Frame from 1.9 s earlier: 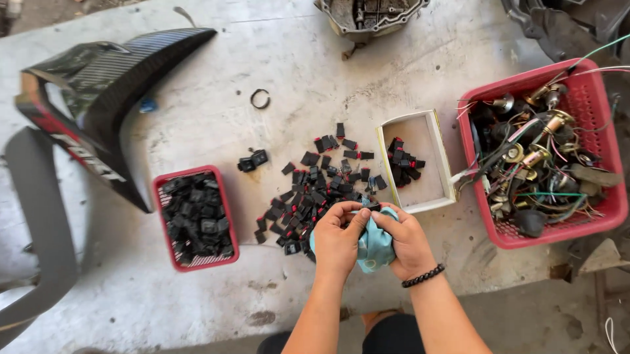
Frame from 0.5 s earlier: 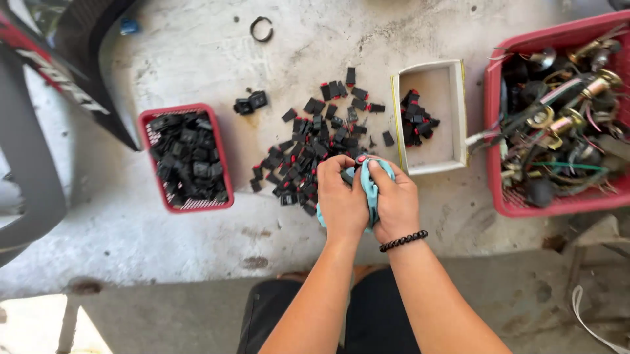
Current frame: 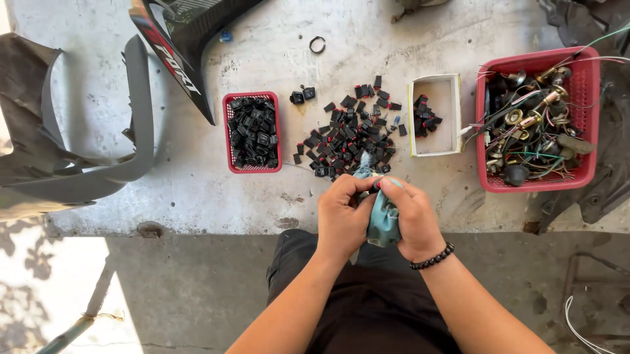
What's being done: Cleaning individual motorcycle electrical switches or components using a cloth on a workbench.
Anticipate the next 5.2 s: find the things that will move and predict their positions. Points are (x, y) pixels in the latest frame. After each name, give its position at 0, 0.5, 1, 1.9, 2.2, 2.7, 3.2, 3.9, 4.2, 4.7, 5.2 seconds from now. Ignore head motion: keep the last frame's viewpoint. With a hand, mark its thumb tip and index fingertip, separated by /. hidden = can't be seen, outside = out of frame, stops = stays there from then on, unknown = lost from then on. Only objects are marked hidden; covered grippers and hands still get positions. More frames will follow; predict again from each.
light blue cloth: (383, 218) (392, 226) (409, 226) (421, 229) (413, 226) (411, 221) (411, 222) (412, 217) (416, 215) stops
black switch with red button: (373, 187) (372, 198) (392, 200) (405, 196) (398, 195) (392, 186) (392, 184) (393, 188) (394, 190) (403, 186) (402, 176)
left hand: (380, 190)/(376, 187) (382, 209)/(375, 199) (399, 213)/(395, 201) (404, 213)/(408, 199) (396, 217)/(405, 203) (398, 204)/(385, 177) (392, 198)/(389, 180) (400, 200)/(399, 186) (405, 198)/(402, 185) (409, 200)/(410, 180) (401, 197)/(396, 177)
right hand: (384, 178)/(372, 180) (420, 179)/(387, 187) (416, 180)/(404, 200) (418, 207)/(415, 184) (414, 200)/(406, 183) (414, 194)/(412, 183) (411, 189)/(412, 184) (407, 182)/(409, 185) (408, 182)/(411, 184) (418, 173)/(418, 172) (414, 178)/(417, 173)

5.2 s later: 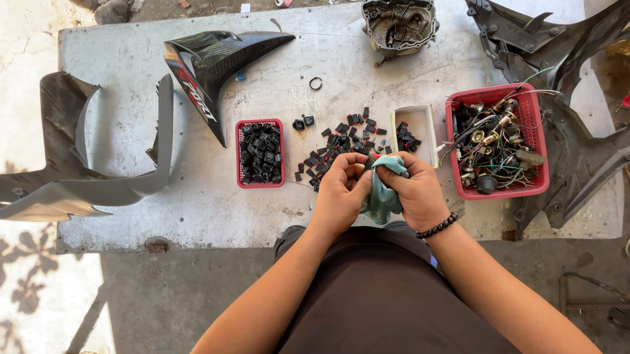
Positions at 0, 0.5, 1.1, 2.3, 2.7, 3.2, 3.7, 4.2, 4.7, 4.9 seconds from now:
black switch with red button: (371, 161) (372, 166) (378, 167) (365, 170) (368, 167) (366, 167) (364, 166) (366, 169) (361, 175) (365, 168)
left hand: (370, 174)/(367, 161) (371, 172)/(380, 175) (368, 172)/(377, 171) (358, 167)/(363, 164) (361, 166)/(365, 162) (362, 165)/(365, 163) (355, 161)/(370, 159) (360, 164)/(369, 182) (348, 157)/(360, 178) (359, 161)/(362, 181)
right hand: (381, 164)/(383, 161) (379, 163)/(377, 164) (399, 152)/(378, 162) (368, 173)/(372, 174) (371, 170)/(374, 173) (373, 171)/(375, 172) (368, 170)/(370, 168) (375, 165)/(376, 172) (377, 170)/(373, 164) (377, 165)/(374, 167)

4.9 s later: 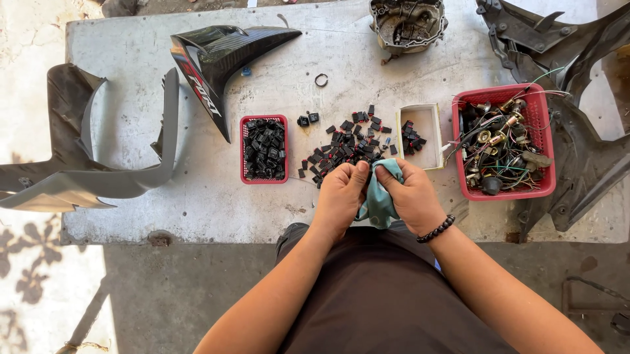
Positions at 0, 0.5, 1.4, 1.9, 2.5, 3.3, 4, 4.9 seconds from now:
left hand: (362, 163)/(365, 183) (373, 174)/(370, 179) (361, 166)/(368, 176) (360, 165)/(364, 174) (360, 168)/(372, 170) (356, 164)/(368, 172) (375, 178)/(373, 177) (371, 179)/(368, 180)
right hand: (380, 167)/(377, 169) (375, 172)/(373, 175) (376, 165)/(373, 172) (370, 176)/(371, 172) (371, 175)/(368, 185) (371, 176)/(365, 186) (389, 184)/(376, 186) (383, 187)/(371, 186)

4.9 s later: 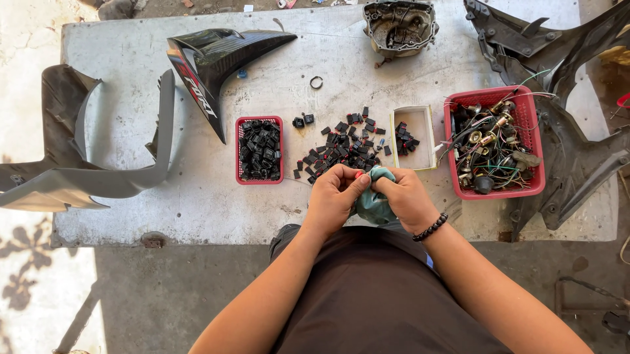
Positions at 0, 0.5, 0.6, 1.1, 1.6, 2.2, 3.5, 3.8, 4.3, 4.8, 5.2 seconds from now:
light blue cloth: (374, 199) (374, 202) (374, 199) (366, 187) (369, 193) (357, 176) (350, 188) (350, 177) (359, 184) (361, 192) (367, 185)
black switch with red button: (360, 175) (367, 180) (365, 177) (353, 170) (355, 166) (351, 154) (410, 134) stops
black switch with red button: hidden hidden hidden hidden hidden hidden (351, 148) (348, 153) (356, 163) (356, 170) (360, 169)
left hand: (368, 175)/(365, 176) (360, 173)/(363, 176) (357, 170)/(361, 173) (352, 165)/(357, 167) (358, 165)/(361, 162) (354, 154)/(354, 151) (350, 153)/(347, 150) (348, 155)/(349, 158) (347, 162)/(354, 164) (348, 170)/(354, 176) (362, 170)/(364, 178)
right hand: (380, 183)/(368, 182) (383, 179)/(368, 178) (380, 179)/(369, 176) (362, 171)/(361, 168) (366, 174)/(364, 171) (355, 164)/(355, 164) (356, 152)/(356, 149) (355, 156)/(353, 149) (366, 164)/(363, 157) (370, 163)/(357, 165) (375, 156)/(355, 164)

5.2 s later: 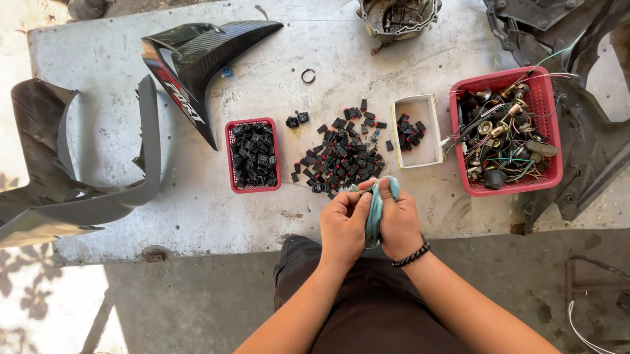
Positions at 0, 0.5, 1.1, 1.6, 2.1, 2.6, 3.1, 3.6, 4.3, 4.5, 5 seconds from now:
light blue cloth: (376, 211) (387, 216) (390, 217) (390, 216) (387, 210) (382, 212) (383, 222) (380, 220) (388, 215) (387, 209) (389, 209)
black switch with red button: (366, 193) (377, 194) (377, 192) (375, 189) (372, 190) (369, 190) (366, 191) (364, 182) (371, 185) (373, 186) (379, 188)
left hand: (368, 195)/(372, 203) (375, 199)/(376, 208) (371, 195)/(377, 205) (359, 189)/(379, 212) (375, 190)/(379, 220) (368, 188)/(374, 220) (360, 188)/(373, 209) (347, 185)/(367, 210) (372, 192)/(374, 220) (376, 195)/(374, 223) (377, 195)/(368, 221)
right hand: (383, 177)/(360, 186) (404, 173)/(368, 188) (410, 175)/(371, 187) (397, 179)/(386, 202) (387, 179)/(384, 202) (385, 177)/(379, 198) (374, 194)/(364, 180) (380, 188)/(372, 187) (382, 184)/(371, 185) (385, 178)/(369, 187) (392, 194)/(381, 190)

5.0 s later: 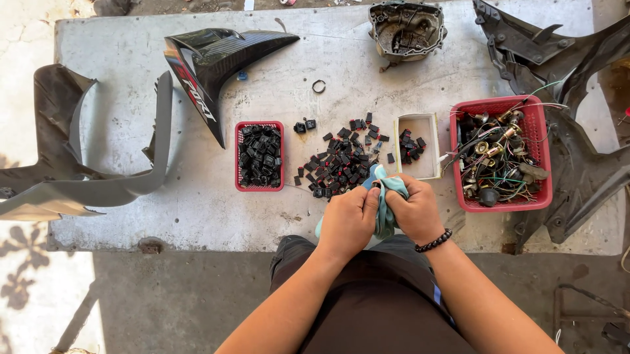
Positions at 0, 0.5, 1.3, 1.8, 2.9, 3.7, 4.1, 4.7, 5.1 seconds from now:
light blue cloth: (386, 205) (384, 206) (379, 205) (382, 206) (365, 186) (352, 197) (355, 197) (371, 187) (376, 199)
black switch with red button: (377, 186) (370, 183) (365, 183) hidden (356, 162) (420, 143) stops
dusty black switch: (368, 141) (368, 141) (368, 141) (368, 141) (368, 141) (354, 141) (355, 151) (362, 167) (362, 180)
left hand: (376, 188)/(366, 212) (365, 182)/(368, 209) (359, 184)/(367, 204) (367, 181)/(371, 205) (360, 163)/(361, 171) (356, 150)/(352, 146) (355, 156)/(352, 154) (359, 174)/(363, 166) (363, 184)/(364, 173)
right hand: (389, 191)/(379, 186) (379, 188)/(369, 170) (385, 176)/(377, 194) (388, 178)/(375, 185) (371, 166)/(366, 172) (364, 154)/(367, 154) (362, 157)/(364, 159) (377, 166)/(371, 165) (379, 181)/(373, 178)

